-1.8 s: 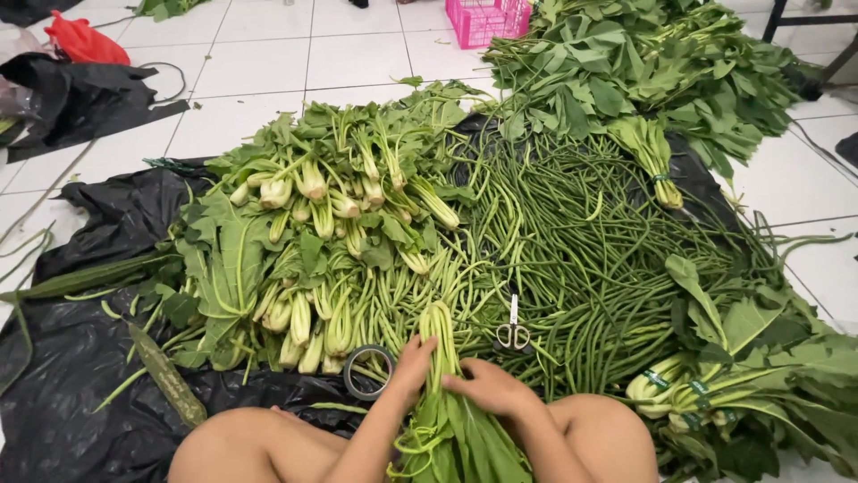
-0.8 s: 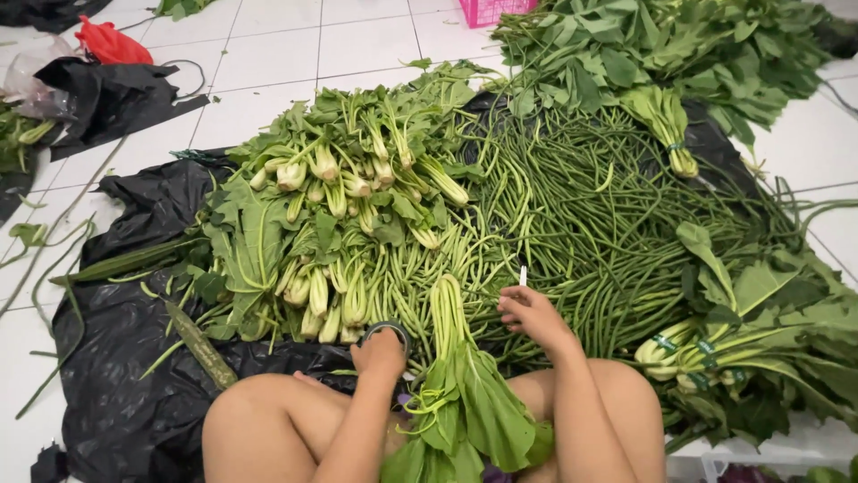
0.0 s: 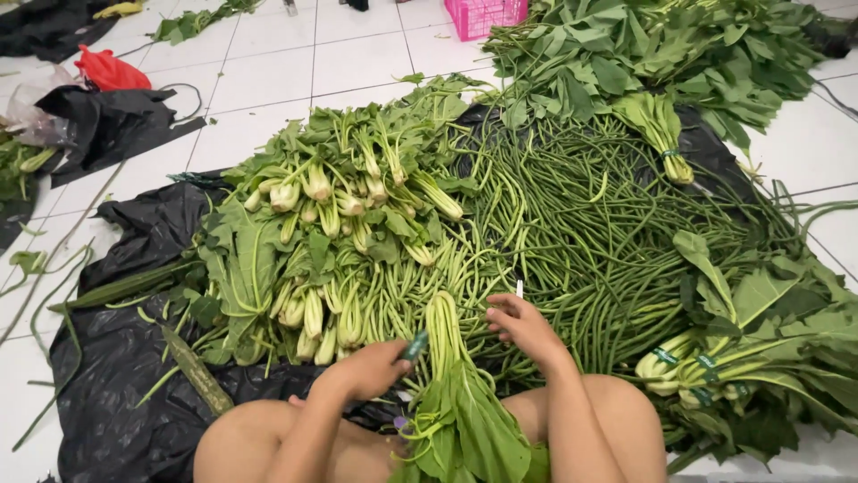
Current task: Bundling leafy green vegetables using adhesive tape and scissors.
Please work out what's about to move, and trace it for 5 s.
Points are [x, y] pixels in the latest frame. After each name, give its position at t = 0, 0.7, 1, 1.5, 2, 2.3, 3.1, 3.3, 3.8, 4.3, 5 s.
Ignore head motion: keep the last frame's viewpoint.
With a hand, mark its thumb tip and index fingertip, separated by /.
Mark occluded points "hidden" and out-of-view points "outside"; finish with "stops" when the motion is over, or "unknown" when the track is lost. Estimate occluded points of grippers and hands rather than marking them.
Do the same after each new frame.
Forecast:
roll of green printed tape: [414, 347] [436, 313] [438, 314] [441, 317] [440, 324] [439, 326] [438, 327] [437, 328] [441, 329] [445, 327] [446, 318]
left hand: [406, 364]/[403, 367] [415, 312]/[431, 319] [432, 309]/[433, 326] [430, 314]/[436, 332] [429, 328]/[441, 336] [421, 324]/[441, 337] [422, 322]/[441, 336] [424, 323]/[441, 340] [428, 332]/[437, 344] [432, 335]/[443, 344] [435, 318]/[459, 325]
right hand: [490, 313]/[488, 303] [455, 316]/[455, 318] [448, 308]/[450, 317] [450, 303]/[448, 316] [447, 309]/[446, 320] [447, 310]/[447, 323] [446, 310]/[447, 322] [447, 312]/[450, 325] [448, 313]/[453, 328] [450, 311]/[455, 326] [459, 296]/[459, 313]

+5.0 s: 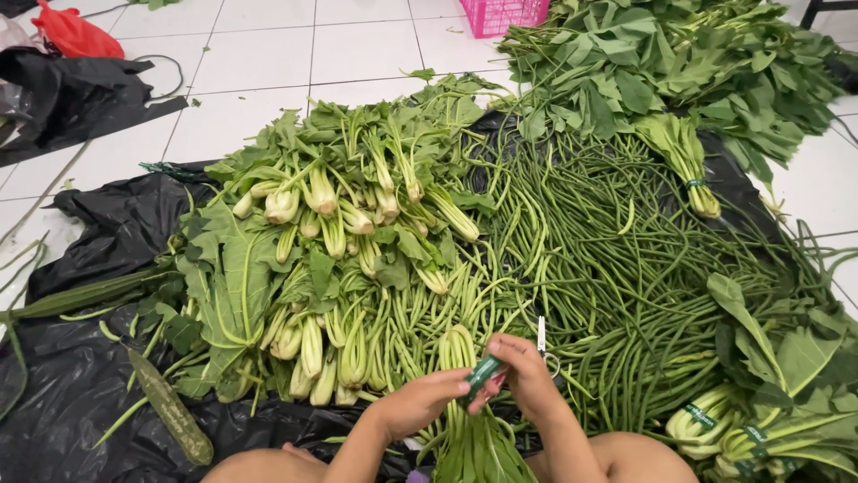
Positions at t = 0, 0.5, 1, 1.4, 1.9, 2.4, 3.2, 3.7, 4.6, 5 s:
roll of green printed tape: [481, 380] [448, 342] [443, 345] [442, 347] [442, 350] [442, 346] [439, 345] [437, 338] stops
left hand: [468, 378]/[495, 386] [465, 371]/[458, 349] [466, 378]/[456, 351] [469, 381]/[457, 354] [464, 380]/[456, 353] [462, 374]/[453, 349] [460, 375]/[453, 351] [457, 364]/[447, 339] [457, 371]/[451, 345] [456, 371]/[451, 347]
right hand: [491, 346]/[490, 367] [472, 347]/[464, 330] [472, 349]/[467, 342] [474, 346]/[471, 345] [476, 345]/[469, 347] [469, 346]/[466, 340] [472, 345]/[468, 344] [467, 349]/[461, 330] [458, 352]/[459, 343] [457, 353]/[457, 339]

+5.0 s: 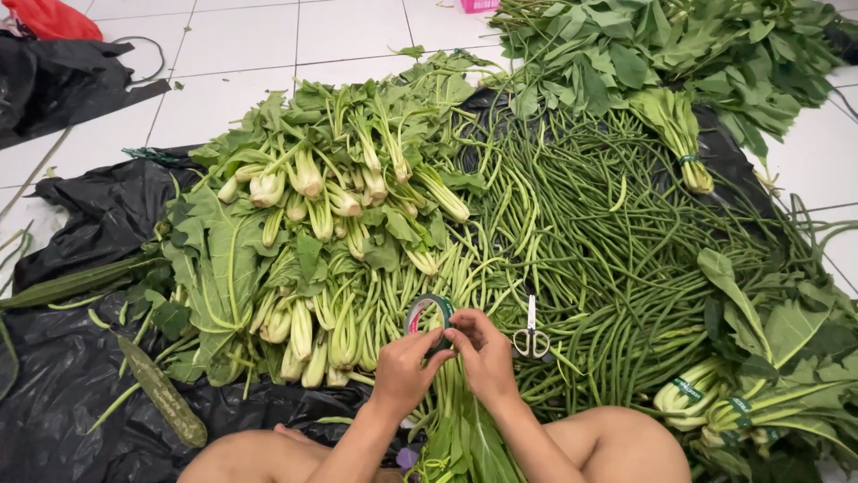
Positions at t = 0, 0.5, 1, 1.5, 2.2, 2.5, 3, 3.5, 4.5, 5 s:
right hand: [449, 336]/[449, 322] [451, 335]/[452, 321] [449, 335]/[450, 320] [449, 331]/[447, 325] [457, 331]/[455, 321] [458, 331]/[453, 320] [463, 329]/[459, 322] [461, 338]/[457, 328] [460, 334]/[456, 326] [463, 343]/[462, 336]

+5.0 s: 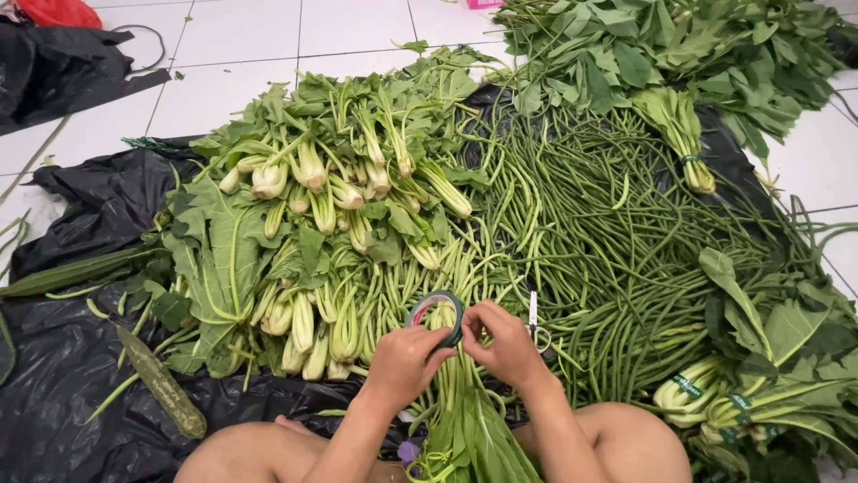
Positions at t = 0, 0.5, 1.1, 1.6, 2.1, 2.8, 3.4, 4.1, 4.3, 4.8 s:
roll of green printed tape: [437, 317] [440, 321] [436, 321] [438, 323] [428, 332] [433, 334] [431, 338] [444, 341] [428, 334] [430, 333]
left hand: [449, 351]/[450, 333] [448, 351]/[446, 328] [448, 352]/[446, 328] [450, 349]/[443, 339] [443, 332]/[429, 346] [442, 339]/[435, 345] [447, 337]/[448, 342] [452, 343]/[457, 346] [446, 332]/[443, 342] [438, 332]/[447, 327]
right hand: [466, 336]/[465, 329] [477, 322]/[473, 313] [461, 331]/[459, 323] [467, 325]/[464, 326] [462, 323]/[461, 310] [468, 325]/[466, 320] [477, 323]/[473, 323] [482, 323]/[478, 322] [482, 320]/[480, 317] [485, 311]/[481, 308]

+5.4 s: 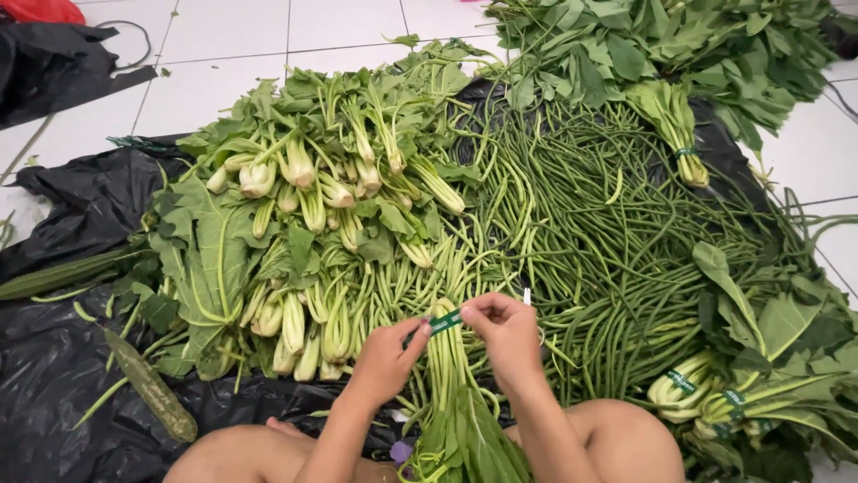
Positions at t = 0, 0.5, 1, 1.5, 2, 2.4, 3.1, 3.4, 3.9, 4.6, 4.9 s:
roll of green printed tape: [420, 333] [415, 338] [427, 375] [426, 408] [425, 411] [426, 412] [420, 422] [418, 412] [415, 421] [418, 402] [416, 406]
small metal scissors: [527, 298] [527, 298] [527, 298] [527, 298] [527, 298] [527, 298] [527, 298] [527, 318] [533, 316] [512, 374] [502, 384]
left hand: [424, 330]/[429, 326] [424, 341]/[420, 351] [445, 376]/[421, 361] [451, 411]/[466, 335] [451, 413]/[469, 337] [451, 413]/[468, 338] [446, 418]/[464, 327] [437, 406]/[442, 310] [434, 408]/[436, 310] [437, 394]/[440, 306] [440, 396]/[445, 308]
right hand: [469, 313]/[465, 308] [493, 305]/[489, 300] [493, 301]/[488, 297] [478, 316]/[475, 314] [482, 316]/[477, 314] [481, 314]/[476, 311] [532, 295]/[530, 292] [535, 330]/[536, 314] [537, 337]/[539, 313] [511, 387]/[494, 351] [500, 400]/[485, 366]

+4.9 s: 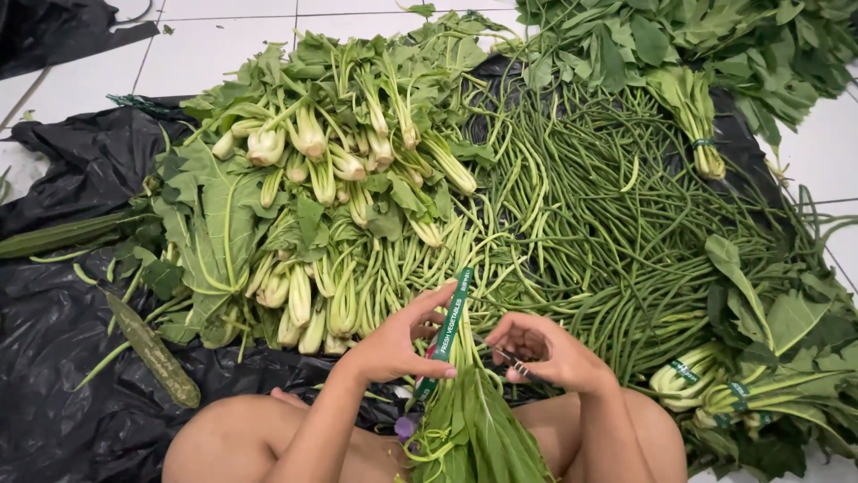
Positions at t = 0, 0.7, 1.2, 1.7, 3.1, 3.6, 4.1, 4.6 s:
roll of green printed tape: [425, 384] [421, 360] [424, 406] [423, 398] [421, 410] [421, 374] [429, 398] [418, 417]
small metal scissors: [517, 365] [525, 304] [518, 302] [521, 297] [521, 293] [536, 296] [483, 363] [509, 432]
left hand: [450, 375]/[456, 288] [444, 350]/[420, 266] [451, 395]/[475, 315] [452, 385]/[467, 319] [452, 398]/[475, 318] [441, 377]/[437, 285] [464, 400]/[443, 290] [460, 411]/[435, 303]
right hand: [509, 381]/[494, 347] [510, 313]/[523, 287] [495, 309]/[501, 289] [492, 305]/[515, 283] [494, 298]/[517, 278] [507, 301]/[509, 278] [455, 358]/[459, 327] [474, 406]/[475, 371]

